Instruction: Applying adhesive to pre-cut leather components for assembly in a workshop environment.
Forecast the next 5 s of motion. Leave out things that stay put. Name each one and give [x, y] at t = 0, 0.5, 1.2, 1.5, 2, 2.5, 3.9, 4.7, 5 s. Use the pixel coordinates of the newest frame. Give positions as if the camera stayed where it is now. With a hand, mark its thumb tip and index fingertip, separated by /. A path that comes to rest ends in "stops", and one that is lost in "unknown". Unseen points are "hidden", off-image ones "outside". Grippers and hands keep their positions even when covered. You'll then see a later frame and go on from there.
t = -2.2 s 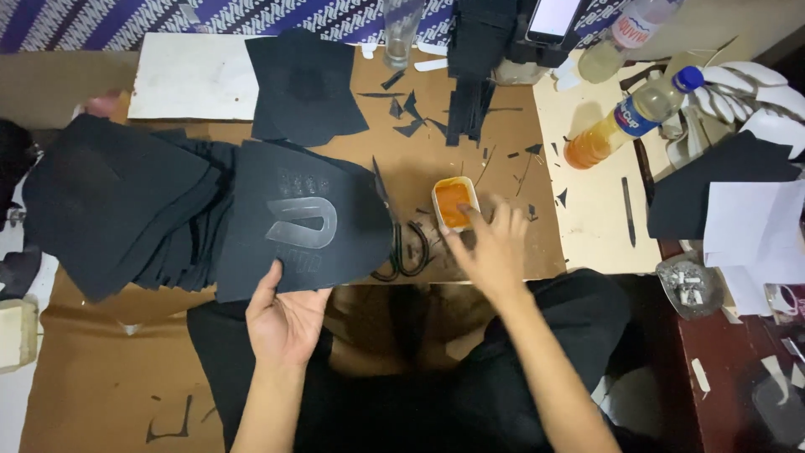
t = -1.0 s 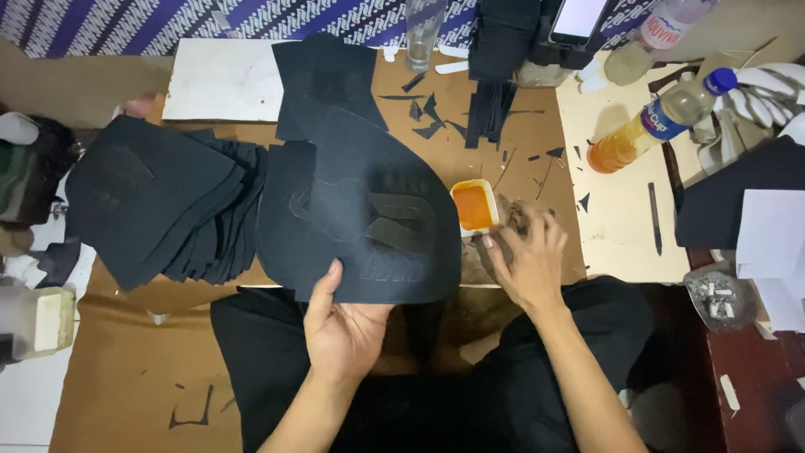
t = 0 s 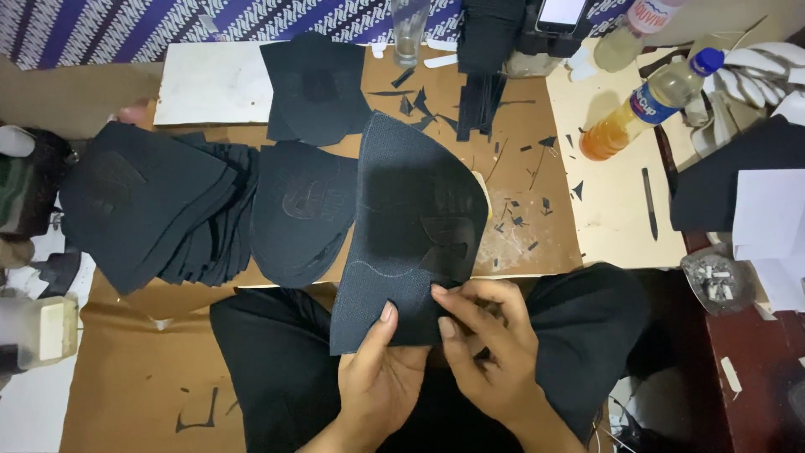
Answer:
left hand: [386, 311]/[381, 266] [385, 309]/[384, 269] [387, 309]/[391, 272] [388, 308]/[396, 269] [393, 310]/[399, 266] [391, 311]/[398, 282] [376, 315]/[378, 273] [373, 312]/[376, 269] [376, 312]/[375, 267]
right hand: [446, 319]/[441, 290] [444, 316]/[437, 283] [437, 342]/[427, 304] [439, 347]/[427, 310] [452, 338]/[441, 294] [464, 389]/[438, 334] [484, 356]/[457, 302] [445, 386]/[435, 312] [446, 383]/[434, 310]

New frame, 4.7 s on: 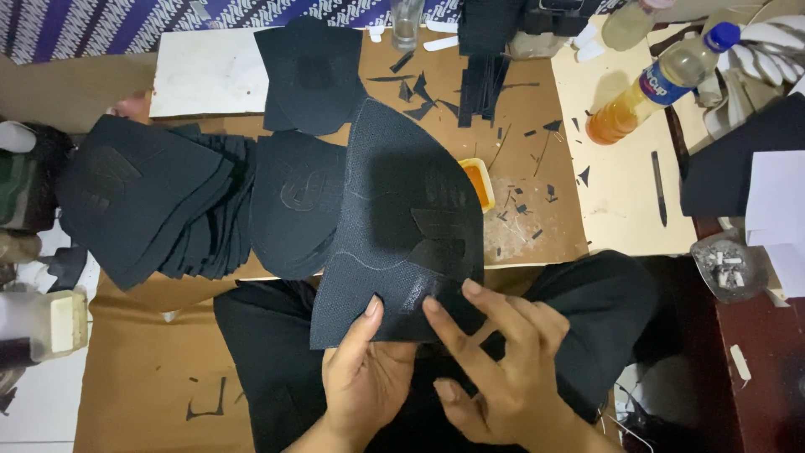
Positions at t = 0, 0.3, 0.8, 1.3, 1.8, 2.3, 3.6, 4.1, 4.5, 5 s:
black leather shoe upper: [400, 232] [401, 231] [402, 232] [405, 233] [393, 221] [326, 209] [380, 232] [387, 240] stops
left hand: [372, 306]/[375, 262] [373, 306]/[373, 261] [378, 308]/[380, 265] [375, 310]/[375, 264] [340, 284]/[359, 239] [245, 253]/[285, 211] [413, 319]/[430, 311] [421, 329]/[435, 303] [422, 327]/[434, 317] [421, 329]/[434, 318]
right hand: [443, 383]/[433, 307] [444, 380]/[432, 305] [444, 377]/[432, 314] [448, 370]/[438, 301] [623, 291]/[617, 251] [479, 205]/[474, 195] [447, 345]/[426, 300] [437, 340]/[420, 289] [436, 357]/[414, 304] [432, 365]/[410, 307]

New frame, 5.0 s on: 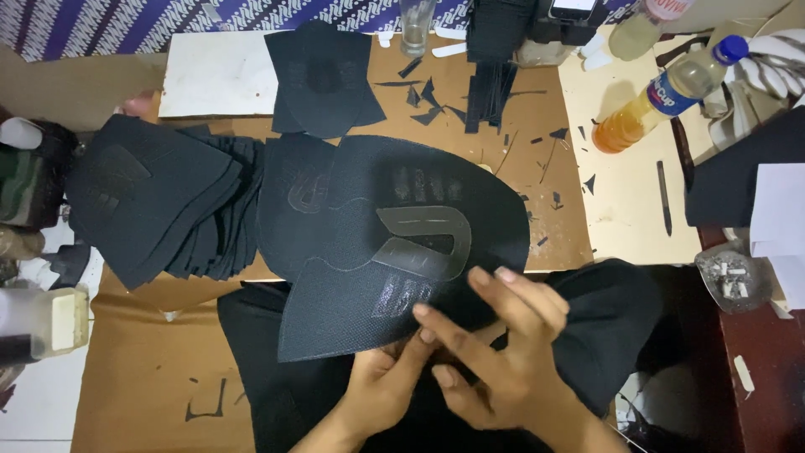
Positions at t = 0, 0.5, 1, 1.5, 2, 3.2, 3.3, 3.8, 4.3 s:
black leather shoe upper: [399, 244] [394, 246] [391, 251] [391, 252] [394, 249] [394, 252] [391, 254] [385, 221] [384, 229]
left hand: [430, 333]/[443, 323] [426, 332]/[430, 318] [429, 335]/[424, 295] [430, 339]/[423, 284] [434, 338]/[427, 285] [432, 343]/[434, 304] [433, 342]/[441, 318] [409, 309]/[418, 274] [423, 313]/[400, 346]
right hand: [444, 370]/[422, 312] [481, 402]/[436, 332] [457, 365]/[434, 298] [465, 366]/[445, 303] [453, 361]/[438, 310] [467, 384]/[435, 317] [471, 393]/[432, 328] [550, 291]/[667, 210] [436, 362]/[433, 297]

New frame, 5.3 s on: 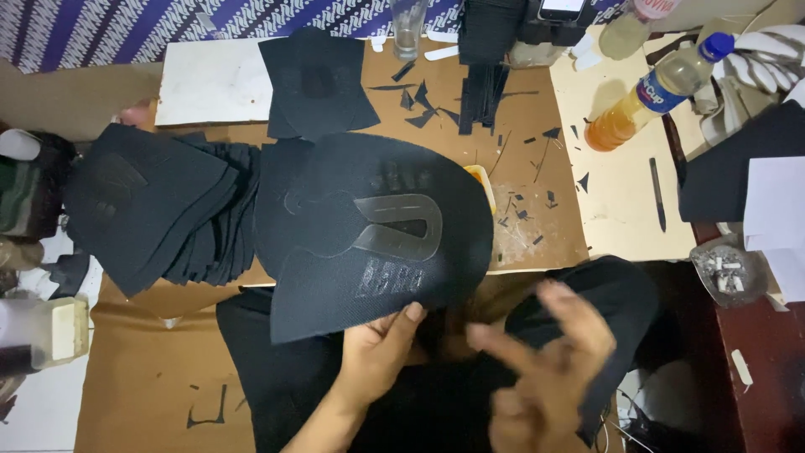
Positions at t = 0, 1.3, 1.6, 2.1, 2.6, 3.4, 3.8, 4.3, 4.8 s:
black leather shoe upper: [379, 234] [440, 217] [351, 144] [368, 250] [379, 203] [315, 83] stops
left hand: [418, 309]/[421, 323] [422, 263]/[409, 213] [347, 190]/[342, 140] [322, 234]/[358, 203] [400, 272]/[411, 262] [312, 115]/[315, 114] [358, 173]/[361, 170] [423, 265]/[428, 261] [404, 313]/[397, 317]
right hand: [503, 363]/[486, 321] [476, 269]/[550, 223] [484, 260]/[541, 213] [435, 227]/[465, 156] [404, 227]/[481, 193] [446, 263]/[495, 220] [492, 250]/[489, 200] [462, 312]/[478, 250] [508, 274]/[519, 241]

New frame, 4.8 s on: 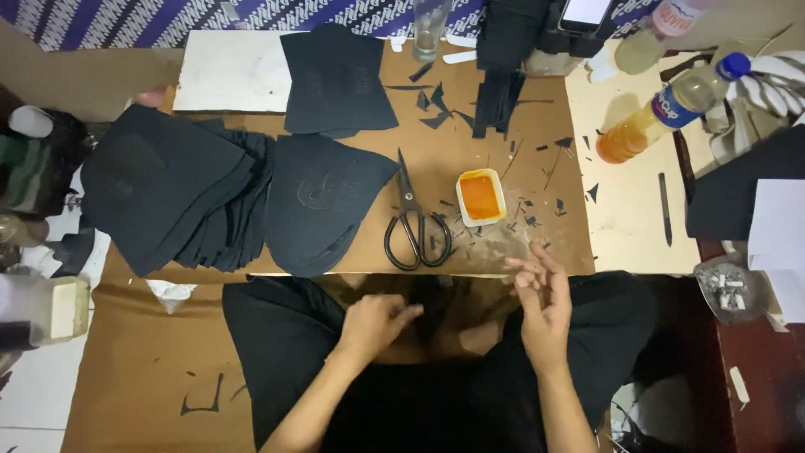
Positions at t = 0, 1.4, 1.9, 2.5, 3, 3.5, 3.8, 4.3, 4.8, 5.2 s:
black leather shoe upper: [322, 199] [331, 187] [336, 226] [401, 276] [417, 244] [411, 265] [419, 269] [419, 267] [414, 263] [422, 271]
left hand: [411, 310]/[402, 314] [321, 195]/[273, 186] [294, 224]/[290, 218] [337, 257]/[363, 233] [398, 305]/[407, 254] [416, 324]/[418, 272] [419, 335]/[421, 277] stops
right hand: [518, 277]/[532, 244] [495, 227]/[500, 220] [500, 230]/[513, 226] [516, 262]/[576, 171] [500, 264]/[606, 227] [480, 323]/[457, 315] [483, 331]/[457, 320] [483, 333]/[457, 319] [481, 343]/[454, 330] [485, 343]/[461, 317]

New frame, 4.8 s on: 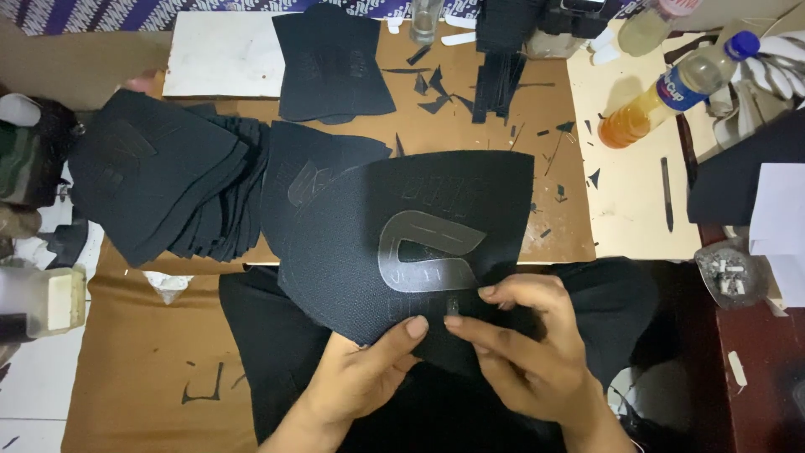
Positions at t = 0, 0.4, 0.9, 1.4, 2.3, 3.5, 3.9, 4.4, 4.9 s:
black leather shoe upper: [414, 249] [422, 257] [427, 255] [428, 254] [419, 247] [335, 207] [348, 209] [403, 228] [417, 237]
left hand: [420, 325]/[419, 264] [420, 324]/[422, 263] [417, 319]/[422, 265] [418, 317]/[424, 265] [416, 310]/[417, 255] [325, 254]/[320, 277] [342, 256]/[344, 215] [398, 289]/[404, 253] [405, 298]/[422, 259]
right hand: [481, 331]/[454, 318] [486, 331]/[461, 304] [482, 342]/[455, 320] [483, 358]/[453, 338] [509, 385]/[475, 360] [491, 214]/[496, 201] [497, 226]/[504, 208] [473, 297]/[449, 280] [458, 300]/[432, 285]

